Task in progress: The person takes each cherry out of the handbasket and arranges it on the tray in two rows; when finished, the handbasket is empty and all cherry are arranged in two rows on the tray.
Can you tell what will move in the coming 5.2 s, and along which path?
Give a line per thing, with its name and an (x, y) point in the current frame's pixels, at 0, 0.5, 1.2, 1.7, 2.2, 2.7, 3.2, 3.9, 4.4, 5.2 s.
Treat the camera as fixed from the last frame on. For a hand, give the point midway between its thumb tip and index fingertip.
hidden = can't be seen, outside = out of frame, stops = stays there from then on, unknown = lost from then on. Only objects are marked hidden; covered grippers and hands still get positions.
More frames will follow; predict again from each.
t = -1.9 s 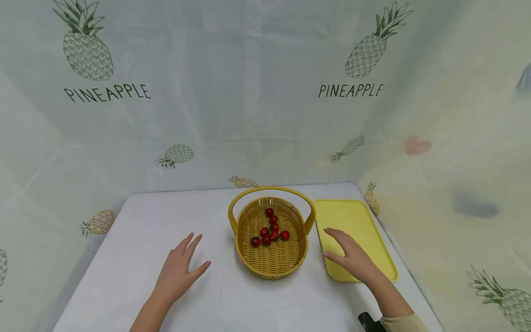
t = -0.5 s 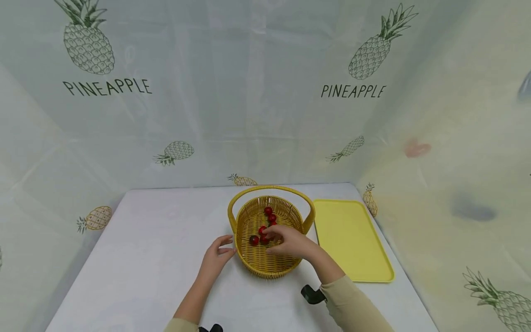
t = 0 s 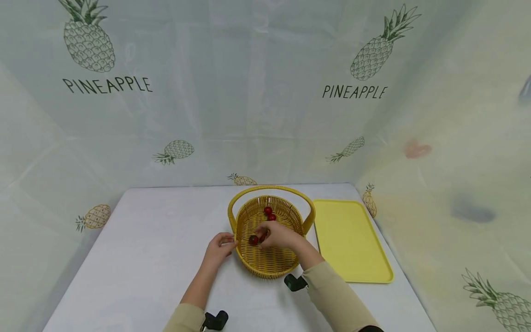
red cherry: (254, 240) (254, 240) (253, 242) (253, 247) (256, 245) (266, 246) (287, 249) (307, 248) (319, 246) (332, 234)
right hand: (256, 243) (255, 241) (252, 246) (254, 251) (256, 250) (266, 252) (286, 255) (307, 253) (320, 250) (333, 239)

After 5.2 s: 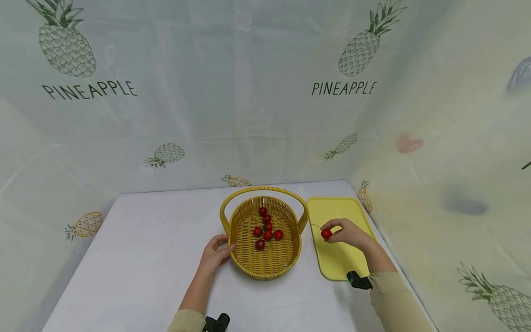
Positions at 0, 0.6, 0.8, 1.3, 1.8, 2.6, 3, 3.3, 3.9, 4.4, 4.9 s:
red cherry: (326, 233) (321, 218) (321, 213) (319, 211) stops
right hand: (327, 238) (323, 222) (323, 217) (320, 215) (319, 214) (319, 214) (320, 213) (323, 212) (325, 219) (321, 230) (310, 243)

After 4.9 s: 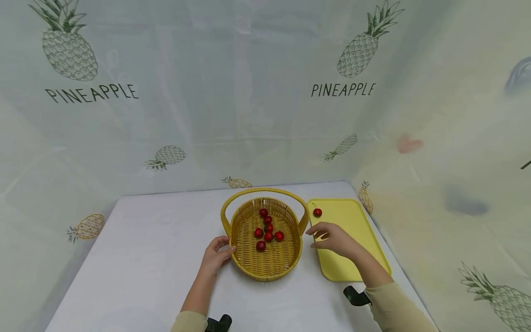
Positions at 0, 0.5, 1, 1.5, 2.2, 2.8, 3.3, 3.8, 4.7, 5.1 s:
dark red cherry: (261, 246) (261, 246) (261, 246) (261, 246) (261, 246) (260, 247) (260, 249) (263, 248) (277, 247) (287, 245)
right hand: (311, 243) (297, 251) (280, 253) (271, 251) (262, 251) (260, 254) (259, 256) (264, 256) (277, 254) (287, 252)

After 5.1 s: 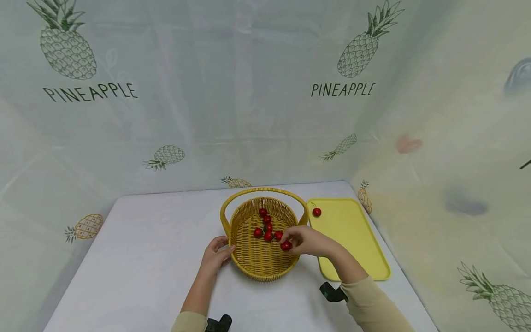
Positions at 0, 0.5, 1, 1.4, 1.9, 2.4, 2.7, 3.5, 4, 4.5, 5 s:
dark red cherry: (286, 245) (299, 241) (311, 238) (320, 237) (328, 229) (331, 218) (332, 213) (331, 209) (330, 210) stops
right hand: (287, 252) (301, 248) (313, 244) (321, 241) (330, 232) (333, 219) (334, 216) (333, 213) (331, 214) stops

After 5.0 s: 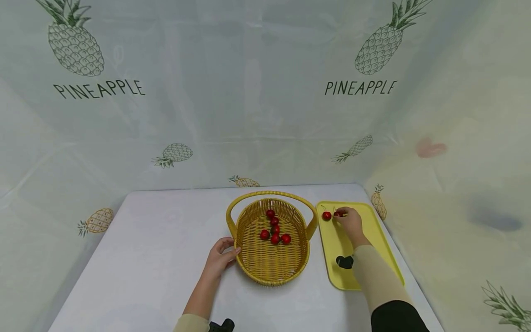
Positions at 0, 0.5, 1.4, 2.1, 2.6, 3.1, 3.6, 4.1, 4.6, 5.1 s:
right hand: (339, 216) (340, 217) (345, 221) (335, 232) (323, 246) (305, 254) (288, 250) (283, 248) stops

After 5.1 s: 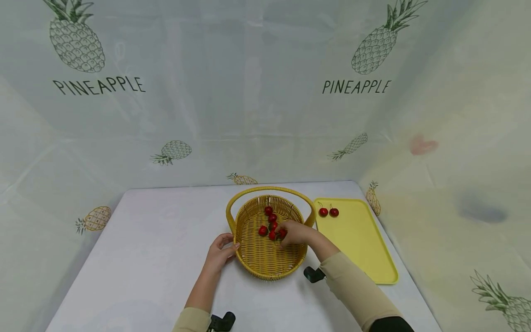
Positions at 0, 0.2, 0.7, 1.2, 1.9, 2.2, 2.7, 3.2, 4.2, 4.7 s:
red cherry: (283, 233) (282, 233) (280, 237) (280, 241) (293, 248) (303, 246) (318, 244) (330, 240) (342, 226) (347, 219)
right hand: (278, 244) (278, 244) (280, 244) (282, 247) (294, 254) (303, 250) (317, 249) (330, 245) (342, 230) (348, 221)

